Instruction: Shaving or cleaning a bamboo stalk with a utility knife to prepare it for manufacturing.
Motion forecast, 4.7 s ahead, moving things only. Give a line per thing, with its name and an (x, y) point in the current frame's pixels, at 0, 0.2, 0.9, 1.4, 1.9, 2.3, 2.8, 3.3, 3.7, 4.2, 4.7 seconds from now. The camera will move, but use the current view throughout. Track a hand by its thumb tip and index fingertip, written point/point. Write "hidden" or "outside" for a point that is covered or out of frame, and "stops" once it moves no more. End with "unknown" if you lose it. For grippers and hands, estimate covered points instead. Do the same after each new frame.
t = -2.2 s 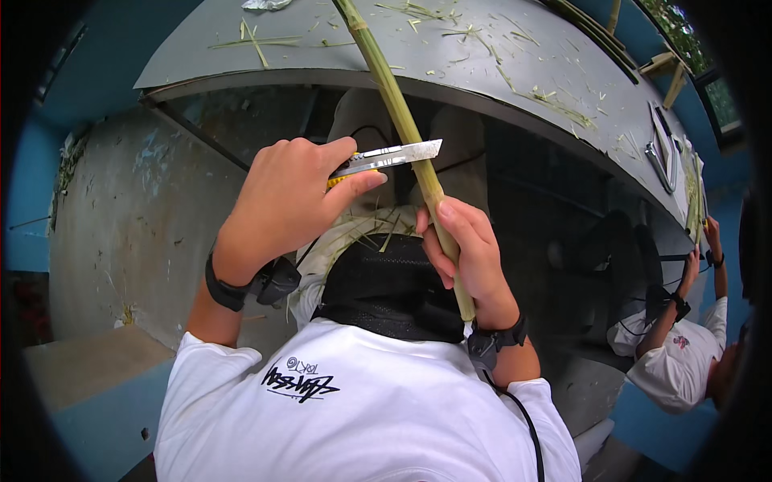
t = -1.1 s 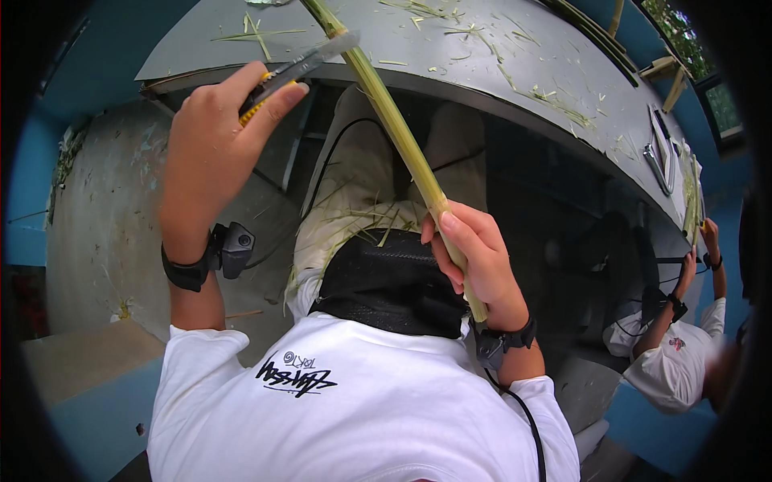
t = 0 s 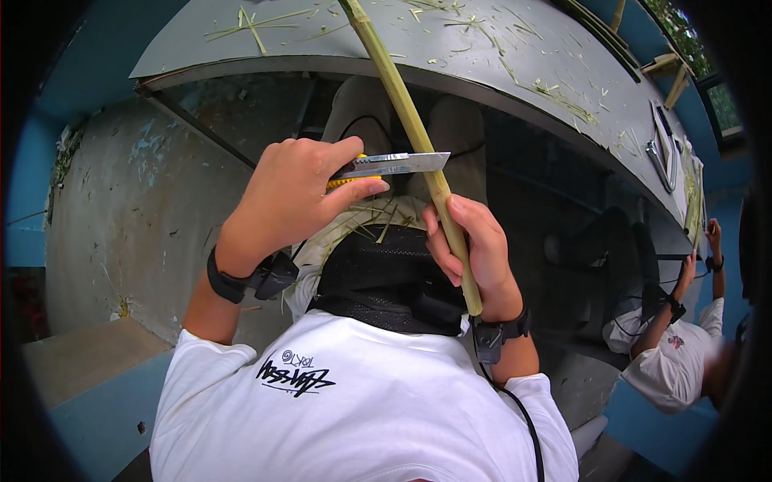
green bamboo stalk: (416, 131) (418, 128) (407, 128) (436, 120) (417, 101) (416, 110) (416, 120) (414, 121) (413, 123) (423, 126) (411, 123)
yellow utility knife: (372, 166) (372, 156) (290, 41) (103, 45) (362, 134) (367, 144) (338, 100) (365, 147) (368, 147) (368, 116) (271, 7)
left hand: (380, 188)/(335, 174) (380, 174)/(332, 161) (304, 48)/(257, 63) (119, 32)/(117, 66) (373, 153)/(323, 147) (380, 162)/(332, 159) (349, 114)/(298, 126) (374, 165)/(322, 165) (372, 162)/(328, 166) (370, 127)/(322, 131) (255, 7)/(226, 26)
right hand: (457, 194)/(429, 231) (458, 189)/(433, 226) (451, 190)/(433, 232) (476, 201)/(457, 236) (462, 199)/(446, 230) (453, 196)/(439, 226) (449, 201)/(437, 234) unknown

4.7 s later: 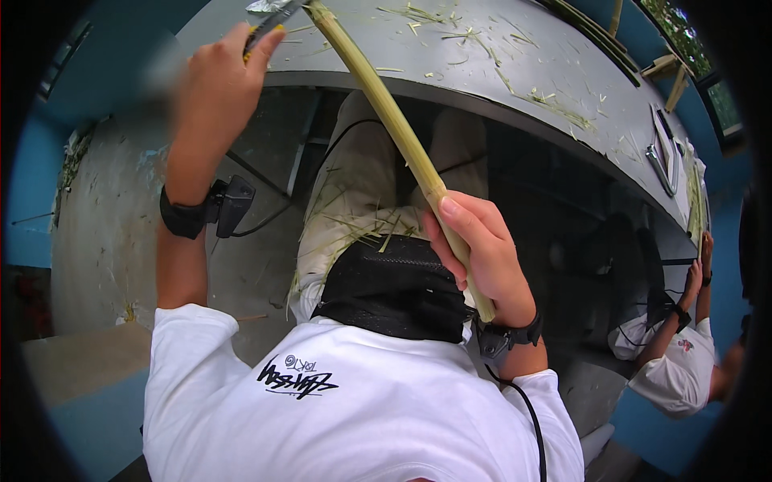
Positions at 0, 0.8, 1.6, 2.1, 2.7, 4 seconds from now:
green bamboo stalk: (402, 133) (424, 112) (405, 125) (397, 129) (398, 128) (412, 125)
yellow utility knife: (268, 24) (339, 127) (389, 190) (378, 191) (373, 175) (386, 197)
left hand: (253, 24)/(226, 43) (344, 145)/(305, 149) (397, 210)/(352, 200) (385, 211)/(343, 202) (380, 191)/(334, 183) (390, 224)/(350, 203)
right hand: (443, 199)/(432, 240) (469, 213)/(452, 237) (437, 205)/(414, 204) (430, 204)/(402, 203) (421, 209)/(404, 201) (449, 206)/(416, 201)

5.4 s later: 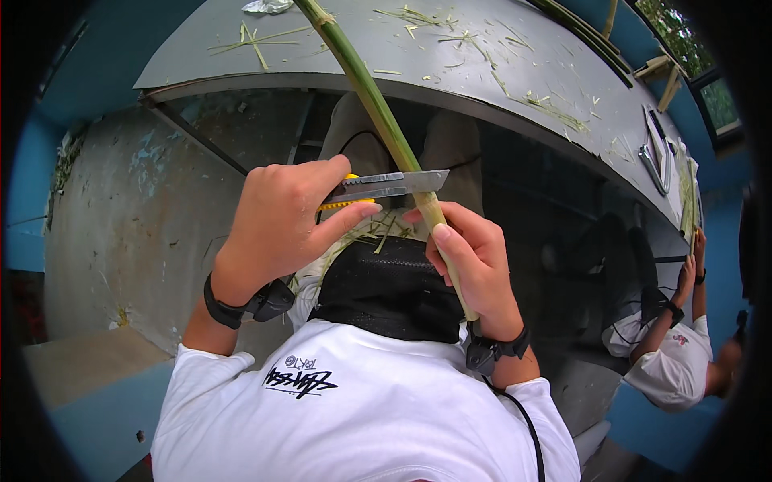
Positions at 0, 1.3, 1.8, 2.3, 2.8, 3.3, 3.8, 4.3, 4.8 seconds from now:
green bamboo stalk: (391, 133) (399, 124) (395, 131) (390, 137) (392, 137) (408, 129) (402, 133) (360, 152) (389, 125)
yellow utility knife: (368, 187) (342, 158) (384, 206) (372, 200) (69, 121) (392, 204) (387, 199) (55, 132) (380, 193)
left hand: (371, 210)/(327, 194) (333, 164)/(288, 163) (391, 229)/(347, 214) (376, 222)/(328, 207) (82, 104)/(83, 125) (397, 226)/(356, 212) (392, 221)/(345, 210) (65, 121)/(63, 136) (386, 220)/(347, 200)
right hand: (434, 227)/(408, 216) (434, 220)/(415, 205) (425, 223)/(418, 199) (415, 224)/(413, 196) (425, 240)/(427, 219) (432, 226)/(423, 211) (430, 227)/(427, 209) (420, 258)/(404, 235) (429, 242)/(414, 230)

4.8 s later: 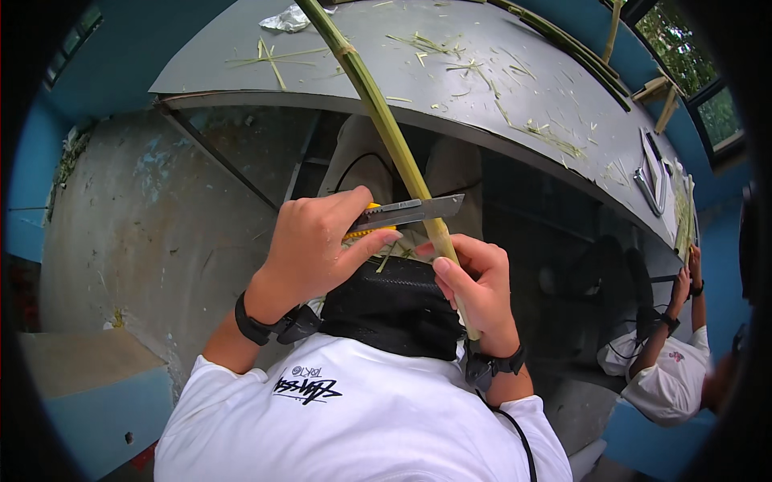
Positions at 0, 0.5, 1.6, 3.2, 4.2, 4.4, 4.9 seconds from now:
green bamboo stalk: (399, 151) (391, 160) (400, 155) (394, 156) (352, 183) (374, 165) (412, 161)
yellow utility knife: (388, 214) (375, 211) (365, 200) (264, 120) (190, 77) (112, 106) (388, 224)
left hand: (394, 239)/(358, 219) (376, 235)/(334, 216) (369, 220)/(331, 206) (276, 135)/(237, 149) (195, 80)/(176, 109) (129, 100)/(122, 124) (391, 245)/(354, 228)
right hand: (432, 261)/(419, 249) (429, 264)/(414, 251) (434, 262)/(416, 252) (423, 259)/(413, 247) (413, 288)/(405, 269) (423, 275)/(410, 260) (443, 248)/(413, 245)

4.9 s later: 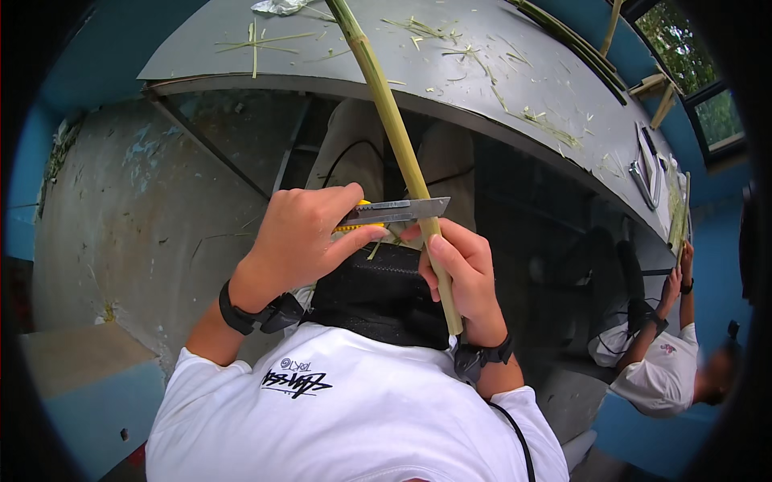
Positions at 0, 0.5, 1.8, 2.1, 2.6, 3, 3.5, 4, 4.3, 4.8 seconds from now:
green bamboo stalk: (403, 148) (404, 144) (385, 130) (383, 131) (360, 140) (410, 128) (407, 133) (406, 133) (408, 135) (412, 135)
yellow utility knife: (378, 212) (372, 189) (349, 178) (354, 183) (110, 74) (388, 194) (385, 198) (375, 201) (377, 200) (378, 190)
left hand: (380, 233)/(343, 215) (380, 210)/(341, 199) (353, 197)/(315, 184) (358, 206)/(318, 186) (128, 68)/(117, 95) (392, 212)/(354, 197) (391, 219)/(354, 206) (384, 219)/(341, 211) (387, 217)/(342, 213) (387, 214)/(332, 194)
right hand: (433, 236)/(403, 233) (428, 227)/(403, 226) (432, 250)/(408, 243) (426, 252)/(407, 246) (413, 259)/(395, 254) (423, 227)/(415, 203) (411, 227)/(405, 206) (414, 225)/(402, 207) (418, 225)/(403, 206) (421, 231)/(411, 200)

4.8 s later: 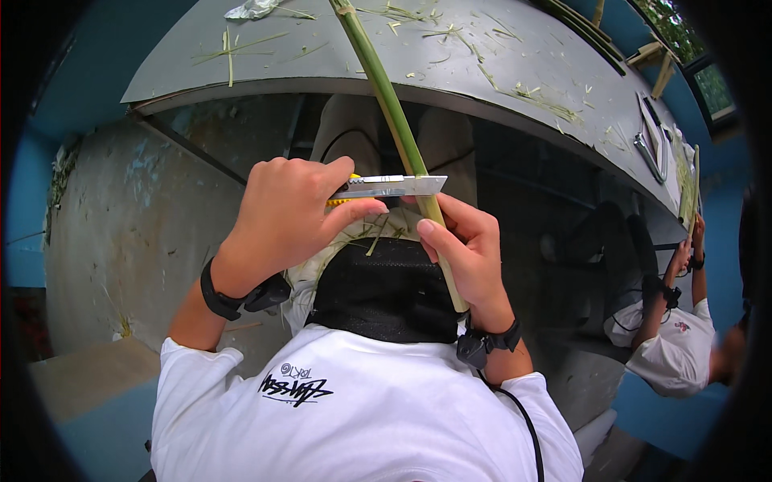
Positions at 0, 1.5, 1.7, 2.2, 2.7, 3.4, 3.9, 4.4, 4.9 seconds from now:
green bamboo stalk: (399, 127) (392, 127) (392, 129) (394, 128) (382, 141) (392, 122) (402, 128) stops
yellow utility knife: (369, 187) (379, 202) (375, 199) (367, 197) (319, 126) (367, 193) (379, 206) (375, 199) (380, 204)
left hand: (380, 211)/(323, 195) (383, 224)/(347, 212) (379, 220)/(344, 209) (372, 218)/(335, 207) (313, 131)/(274, 151) (370, 212)/(326, 204) (391, 229)/(350, 213) stops
right hand: (417, 225)/(405, 194) (418, 225)/(409, 198) (416, 225)/(408, 197) (419, 225)/(411, 193) (423, 251)/(412, 213) (429, 228)/(412, 190) (431, 228)/(415, 192) stops

